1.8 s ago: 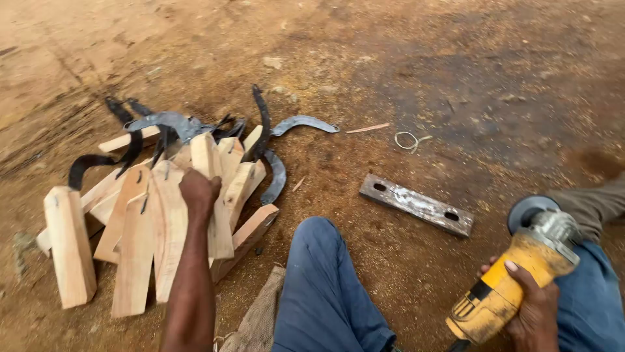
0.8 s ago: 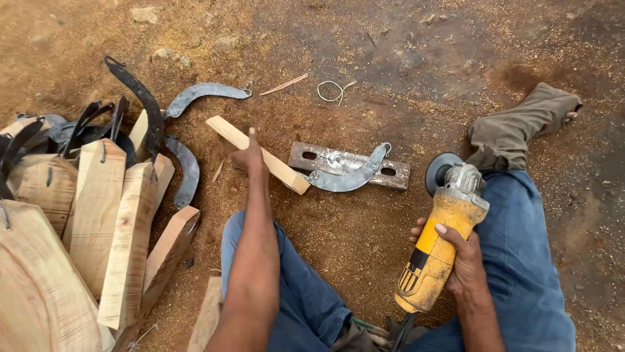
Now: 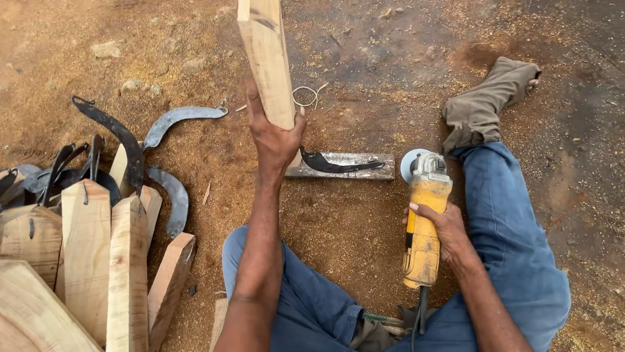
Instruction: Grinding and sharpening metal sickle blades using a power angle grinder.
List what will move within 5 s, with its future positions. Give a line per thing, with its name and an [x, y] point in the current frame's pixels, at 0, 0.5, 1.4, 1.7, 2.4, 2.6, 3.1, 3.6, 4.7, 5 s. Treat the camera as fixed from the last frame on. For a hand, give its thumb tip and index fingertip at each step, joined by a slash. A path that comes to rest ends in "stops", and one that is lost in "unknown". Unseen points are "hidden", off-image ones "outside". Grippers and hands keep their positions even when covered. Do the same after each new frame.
yellow angle grinder: [426, 217] [404, 209] [380, 211] [368, 211] stops
curved sickle blade on wooden base: [280, 112] [290, 114] [287, 119] [284, 124] stops
left hand: [298, 111]/[258, 74] [307, 116]/[269, 78] [300, 119]/[262, 84] [292, 122]/[264, 101] [291, 122]/[263, 103] [292, 123]/[265, 104] [290, 124]/[262, 104] [291, 124]/[257, 102] stops
right hand: [414, 205]/[414, 197] [391, 195]/[393, 193] [369, 203]/[369, 197] [360, 198]/[357, 195] [361, 192]/[353, 194] [359, 194]/[356, 193] [361, 193]/[354, 196] [361, 192]/[356, 194] [360, 196]/[357, 196] [358, 197]/[358, 195]

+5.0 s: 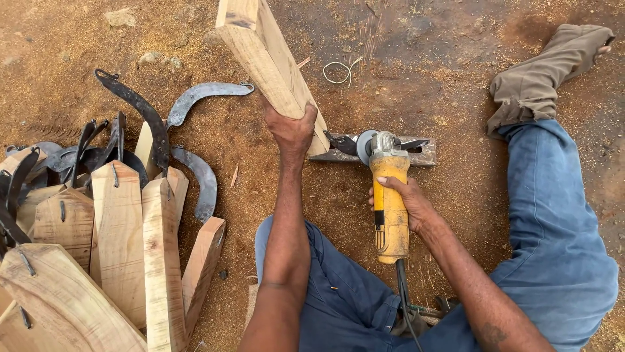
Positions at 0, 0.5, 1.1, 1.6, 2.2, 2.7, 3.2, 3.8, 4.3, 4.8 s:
yellow angle grinder: [390, 196] [390, 195] [407, 191] [395, 194] [392, 192] [406, 188] [419, 189] [410, 188] [431, 183] [418, 184]
curved sickle blade on wooden base: [300, 106] [301, 105] [301, 104] [301, 107] [305, 111] [306, 111] [313, 115] [324, 117] [312, 112] [307, 113]
left hand: [308, 105]/[272, 84] [311, 104]/[277, 82] [309, 105]/[278, 83] [314, 110]/[284, 79] [316, 108]/[277, 74] [316, 109]/[273, 70] [319, 108]/[276, 71] [333, 109]/[290, 69] [317, 108]/[270, 68] [313, 106]/[267, 72]
right hand: [381, 181]/[378, 178] [382, 180]/[379, 178] [392, 184]/[397, 178] [384, 181]/[384, 176] [380, 180]/[382, 177] [389, 181]/[396, 177] [409, 178]/[413, 174] [397, 178]/[402, 173] [417, 172]/[422, 169] [406, 175]/[408, 170]

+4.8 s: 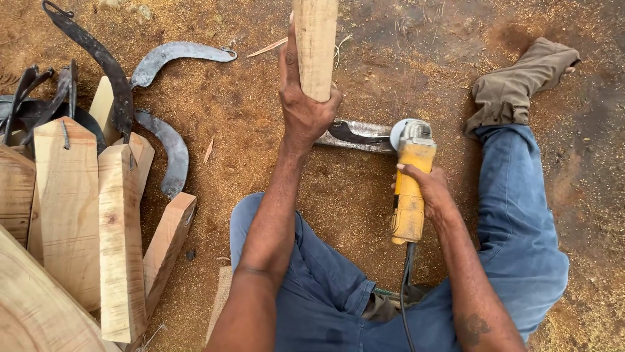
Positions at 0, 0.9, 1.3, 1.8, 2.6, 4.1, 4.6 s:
yellow angle grinder: [412, 180] [399, 182] [450, 186] [492, 207] [406, 210] [396, 200] [408, 206]
curved sickle blade on wooden base: [317, 91] [315, 88] [302, 92] [254, 185] [294, 194] stops
left hand: [328, 85]/[294, 36] [326, 84]/[289, 33] [310, 85]/[265, 33] [198, 253]/[171, 231] [352, 190]/[342, 196] [389, 212]/[395, 235] [401, 217]/[400, 241]
right hand: [403, 169]/[403, 165] [387, 171]/[391, 167] [438, 172]/[440, 167] [483, 198]/[481, 183] [394, 198]/[393, 191] [379, 195]/[381, 190] [391, 197]/[393, 193]

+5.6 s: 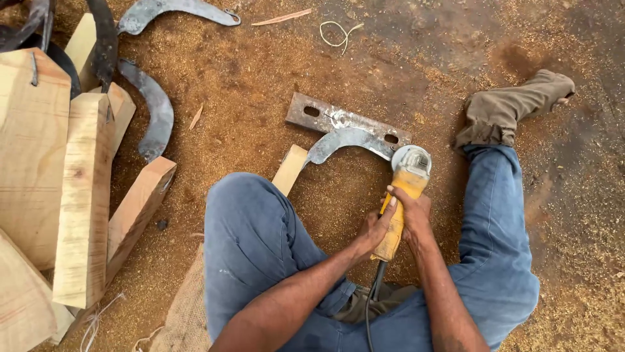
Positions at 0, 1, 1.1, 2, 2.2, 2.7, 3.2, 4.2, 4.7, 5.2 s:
yellow angle grinder: [403, 199] [394, 183] [393, 181] [371, 183] [373, 183] [372, 181] [365, 184] [370, 180] [367, 180] [364, 182]
left hand: [392, 202]/[397, 221] [384, 189]/[394, 206] [383, 189]/[393, 209] [362, 197]/[377, 205] [366, 193]/[379, 205] [366, 194]/[376, 207] [360, 196]/[370, 201] [365, 189]/[368, 199] [359, 191]/[359, 189] [357, 193]/[357, 192]
right hand: [394, 190]/[394, 187] [379, 174]/[382, 168] [381, 174]/[382, 170] [358, 182]/[362, 173] [357, 183]/[359, 173] [361, 178]/[363, 171] [354, 183]/[357, 171] [355, 177]/[357, 169] [356, 180]/[357, 170] [352, 182]/[355, 172]

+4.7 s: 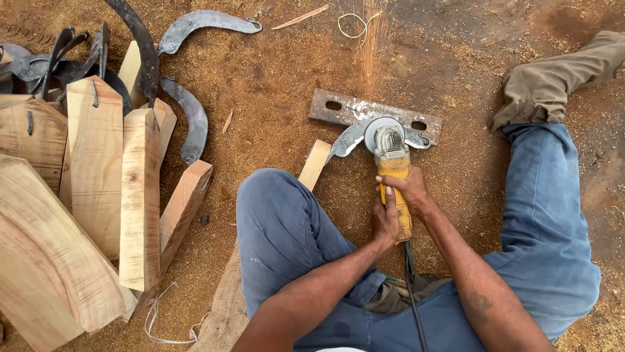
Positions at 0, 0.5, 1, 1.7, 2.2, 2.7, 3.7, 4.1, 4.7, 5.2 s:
yellow angle grinder: [394, 179] [391, 182] [393, 180] [419, 191] [421, 189] [419, 189] [396, 174] [417, 183] [543, 195] [563, 203]
curved sickle blade on wooden base: [313, 165] [313, 165] [313, 165] [313, 165] [313, 165] [313, 165] [313, 165] [313, 165] [309, 184] [289, 165]
left hand: [386, 191]/[388, 189] [384, 193]/[387, 192] [386, 191]/[392, 195] [411, 199]/[408, 217] [414, 195]/[410, 218] [412, 195]/[407, 218] [389, 188]/[392, 201] [416, 194]/[401, 202] [216, 183]/[217, 187] [210, 182]/[204, 178]
right hand: [381, 180]/[383, 169] [377, 182]/[381, 172] [379, 179]/[384, 168] [407, 183]/[409, 175] [407, 179]/[410, 175] [408, 180]/[411, 175] [382, 171]/[383, 165] [411, 168]/[408, 164] [545, 181]/[539, 160] [562, 190]/[557, 167]

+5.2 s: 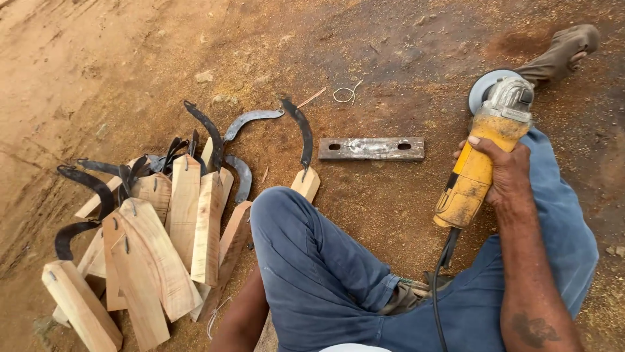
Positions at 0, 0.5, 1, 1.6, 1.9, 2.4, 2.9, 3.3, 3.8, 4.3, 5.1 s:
yellow angle grinder: [485, 154] [470, 161] [408, 178] [397, 182] [402, 184] [402, 184] [400, 203] [407, 200] [402, 217] [404, 219] [396, 225]
curved sickle blade on wooden base: [303, 189] [330, 220] [323, 231] stops
left hand: [251, 211]/[248, 210] [259, 212]/[254, 205] [247, 173]/[243, 176] [398, 190]/[412, 200] [404, 192]/[419, 203] [400, 192]/[412, 198] [403, 207]/[414, 207] [405, 211]/[422, 219] [402, 224]/[416, 225] [404, 230]/[424, 238] [397, 233]/[420, 240]
right hand: [472, 142]/[473, 131] [458, 150]/[458, 139] [395, 169]/[397, 164] [380, 177]/[383, 174] [382, 176]/[388, 174] [383, 183]/[387, 179] [385, 201]/[389, 191] [389, 201]/[395, 197] [386, 218]/[392, 208] [386, 216]/[393, 212] [379, 227]/[385, 219]

